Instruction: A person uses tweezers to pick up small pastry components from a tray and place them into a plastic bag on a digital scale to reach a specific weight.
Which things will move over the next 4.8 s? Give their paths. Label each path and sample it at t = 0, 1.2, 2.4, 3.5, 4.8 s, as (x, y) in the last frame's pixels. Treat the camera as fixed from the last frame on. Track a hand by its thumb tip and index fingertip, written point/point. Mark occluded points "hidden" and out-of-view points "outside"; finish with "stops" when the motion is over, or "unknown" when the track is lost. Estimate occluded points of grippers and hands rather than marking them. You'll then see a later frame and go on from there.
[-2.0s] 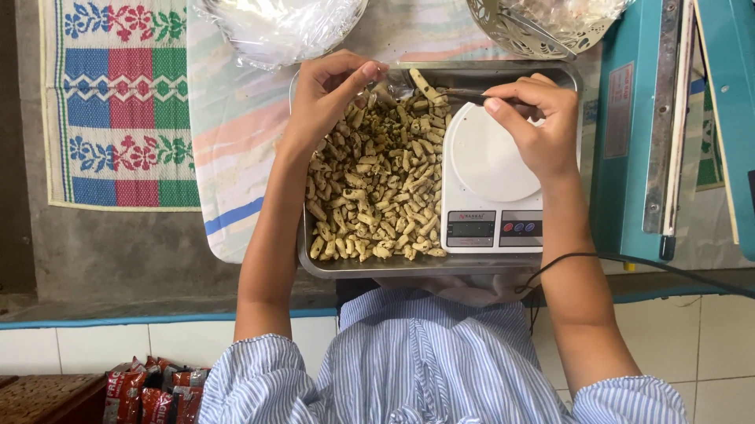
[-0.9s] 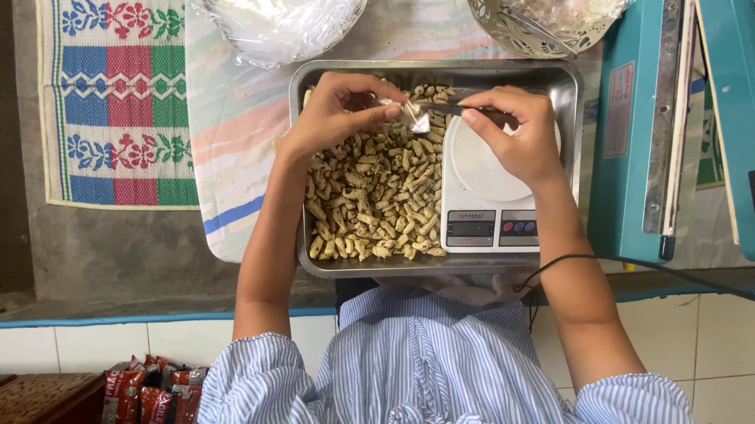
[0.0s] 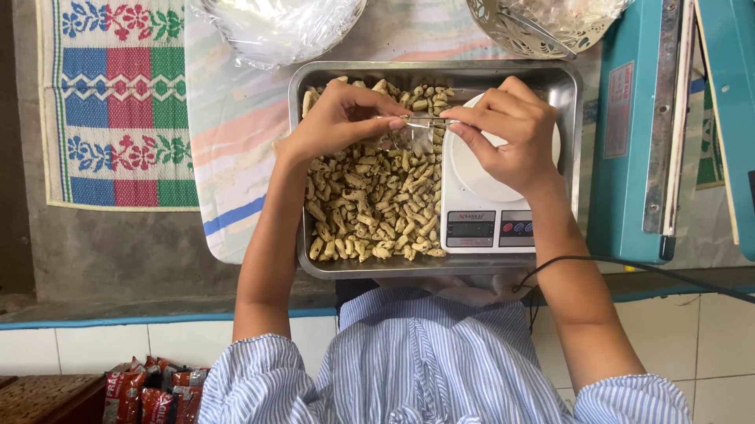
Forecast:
small clear plastic bag: (399, 130) (388, 103) (378, 92) (378, 93) (390, 118)
metal tweezers: (446, 120) (467, 100) (453, 115) (442, 132) (469, 113)
small beige pastry piece: hidden hidden hidden (395, 135) (411, 106)
left hand: (402, 127)/(413, 121) (387, 94)/(397, 95) (376, 77)/(388, 77) (377, 77)/(389, 79) (393, 104)/(409, 105)
right hand: (449, 118)/(443, 114) (472, 104)/(468, 96) (457, 112)/(456, 112) (444, 130)/(439, 130) (475, 109)/(473, 112)

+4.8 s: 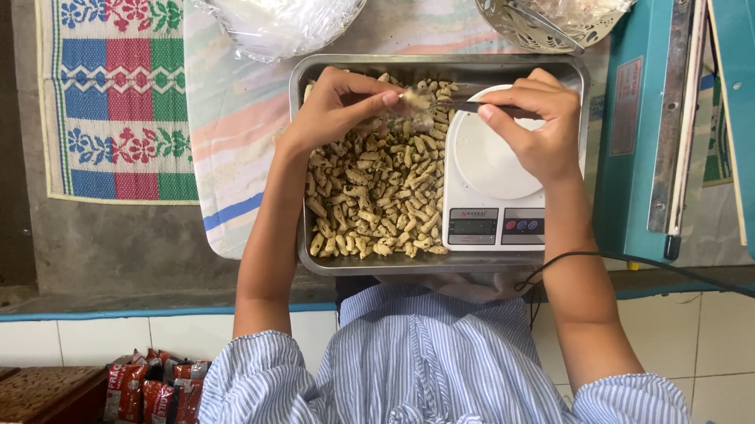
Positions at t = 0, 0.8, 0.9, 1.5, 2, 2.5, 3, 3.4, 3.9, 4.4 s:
small clear plastic bag: (394, 112) (401, 127) (401, 123) (399, 127) (397, 126) (397, 134) stops
metal tweezers: (474, 107) (446, 117) (448, 115) (441, 120) (442, 120) (439, 126) (430, 134) (426, 135) (422, 139) (429, 140)
small beige pastry piece: (415, 100) (383, 136) hidden hidden hidden hidden hidden hidden hidden hidden
left hand: (397, 98)/(413, 99) (405, 116)/(421, 113) (401, 109)/(419, 109) (402, 112)/(420, 118) (401, 111)/(423, 111) (402, 119)/(425, 116) (407, 123)/(430, 122) (402, 117)/(425, 113) (404, 122)/(427, 123) (403, 120)/(429, 117)
right hand: (481, 103)/(479, 107) (447, 119)/(447, 112) (452, 116)/(452, 111) (443, 118)/(440, 111) (448, 123)/(446, 116) (439, 128)/(435, 122) (433, 130)/(427, 132) (439, 132)/(433, 129) (431, 134)/(425, 133) (439, 134)/(436, 133)

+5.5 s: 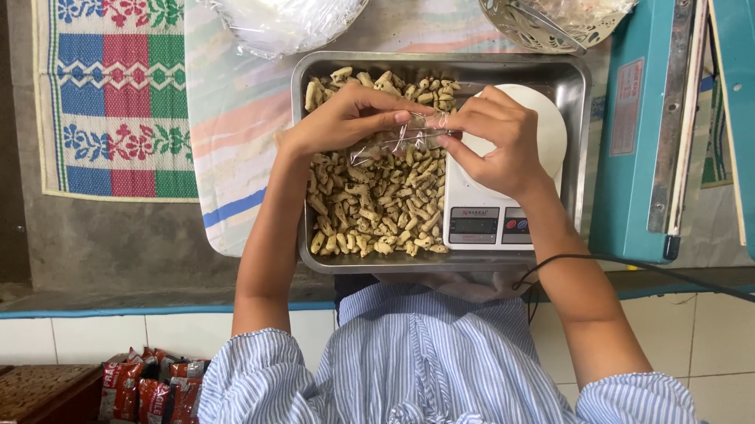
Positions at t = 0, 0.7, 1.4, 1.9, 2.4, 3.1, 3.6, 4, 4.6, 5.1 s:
small clear plastic bag: (398, 138) (387, 115) (359, 50) (364, 57) (363, 50) (366, 50) (389, 69) (392, 75) (390, 93) (388, 89)
metal tweezers: (427, 137) (454, 116) (447, 101) (453, 101) (441, 102) (430, 109) (486, 65) (478, 85) (463, 105) (459, 98)
knobbly beige pastry piece: hidden hidden (384, 86) (384, 86) (384, 86) (384, 86) (444, 32) (423, 62) (407, 91) (395, 86)
left hand: (411, 113)/(434, 111) (395, 97)/(420, 88) (348, 33)/(368, 14) (358, 40)/(378, 20) (349, 31)/(369, 14) (353, 33)/(373, 17) (375, 57)/(397, 34) (387, 67)/(408, 46) (404, 98)/(418, 83) (397, 86)/(397, 80)
right hand: (437, 133)/(433, 128) (457, 119)/(451, 111) (449, 109)/(445, 100) (456, 102)/(449, 98) (441, 110)/(441, 96) (430, 113)/(427, 102) (495, 76)/(494, 67) (482, 90)/(480, 82) (467, 106)/(460, 103) (469, 105)/(463, 98)

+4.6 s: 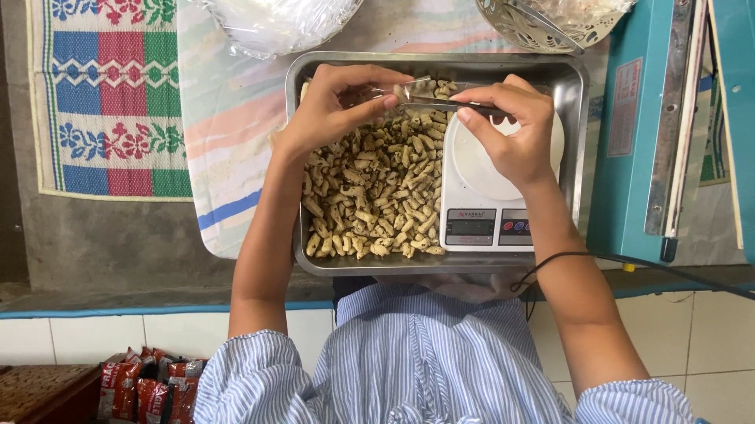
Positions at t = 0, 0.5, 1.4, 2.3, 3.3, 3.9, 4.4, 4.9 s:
small clear plastic bag: (383, 94) (381, 90) (378, 86) (390, 101) (394, 131) (421, 87) (412, 88) (410, 96)
metal tweezers: (458, 106) (454, 100) (458, 103) (449, 98) (423, 128) (459, 90) (454, 95) (450, 89)
left hand: (398, 100)/(412, 85) (390, 87)/(390, 81) (388, 79)/(380, 79) (386, 84)/(404, 80) (401, 115)/(430, 78) (385, 104)/(397, 69) (379, 83)/(385, 67) (387, 98)/(396, 78)
right hand: (462, 108)/(455, 104) (464, 106)/(458, 99) (463, 106)/(458, 101) (462, 101)/(453, 100) (429, 124)/(422, 124) (480, 94)/(476, 87) (466, 99)/(462, 89) (465, 98)/(459, 90)

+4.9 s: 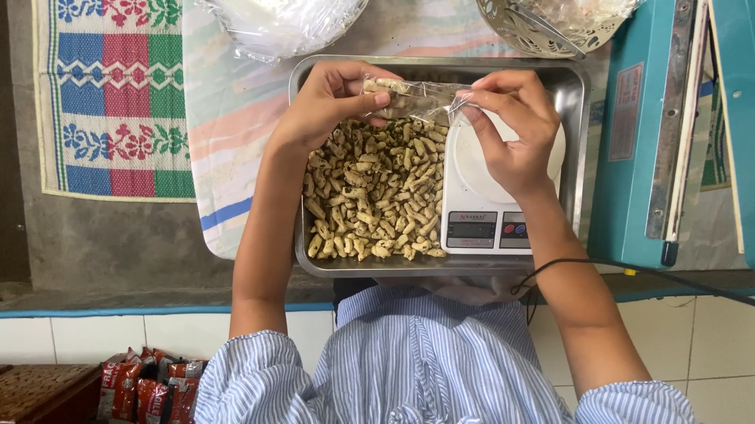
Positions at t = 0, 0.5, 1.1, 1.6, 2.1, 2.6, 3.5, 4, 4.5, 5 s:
small clear plastic bag: (413, 100) (410, 105) (409, 97) (406, 103) (404, 126) (377, 48) (388, 68) (399, 102) (403, 97) (362, 44)
metal tweezers: (453, 94) (448, 99) (450, 105) (443, 113) (436, 127) (480, 80) (496, 77) (456, 109) (465, 107) (444, 99)
left hand: (390, 102)/(400, 83) (390, 98)/(404, 87) (384, 85)/(394, 76) (388, 91)/(399, 84) (394, 119)/(406, 110) (337, 41)/(343, 33) (352, 58)/(371, 41) (382, 103)/(402, 83) (372, 101)/(389, 75) (306, 29)/(339, 27)
right hand: (468, 103)/(462, 95) (459, 107)/(455, 101) (461, 107)/(455, 99) (451, 117)/(447, 107) (445, 124)/(437, 118) (486, 87)/(485, 72) (504, 83)/(502, 71) (457, 110)/(451, 111) (474, 108)/(469, 99) (450, 104)/(444, 95)

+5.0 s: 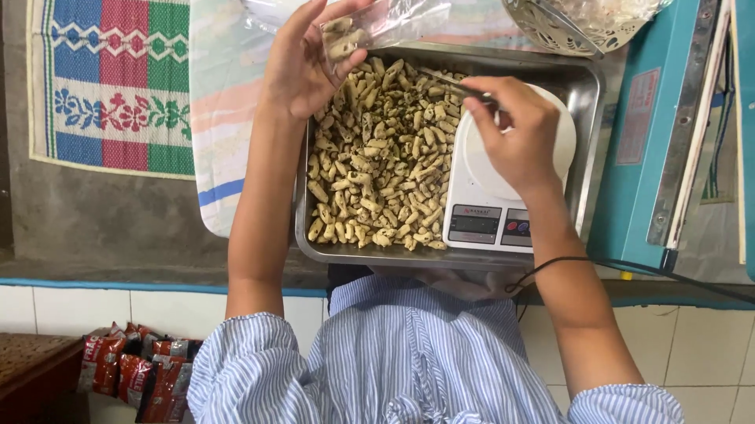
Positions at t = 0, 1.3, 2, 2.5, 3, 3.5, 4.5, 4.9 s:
metal tweezers: (462, 88) (439, 135) (456, 139) (455, 146) (454, 147) stops
left hand: (327, 2)/(360, 4) outside/(357, 11) stops
right hand: (468, 94)/(463, 84) (454, 127)/(440, 133) (475, 130)/(463, 137) (474, 131)/(465, 142) (475, 135)/(463, 143) (468, 134)/(455, 148) (474, 142)/(457, 148) (473, 145)/(458, 153)

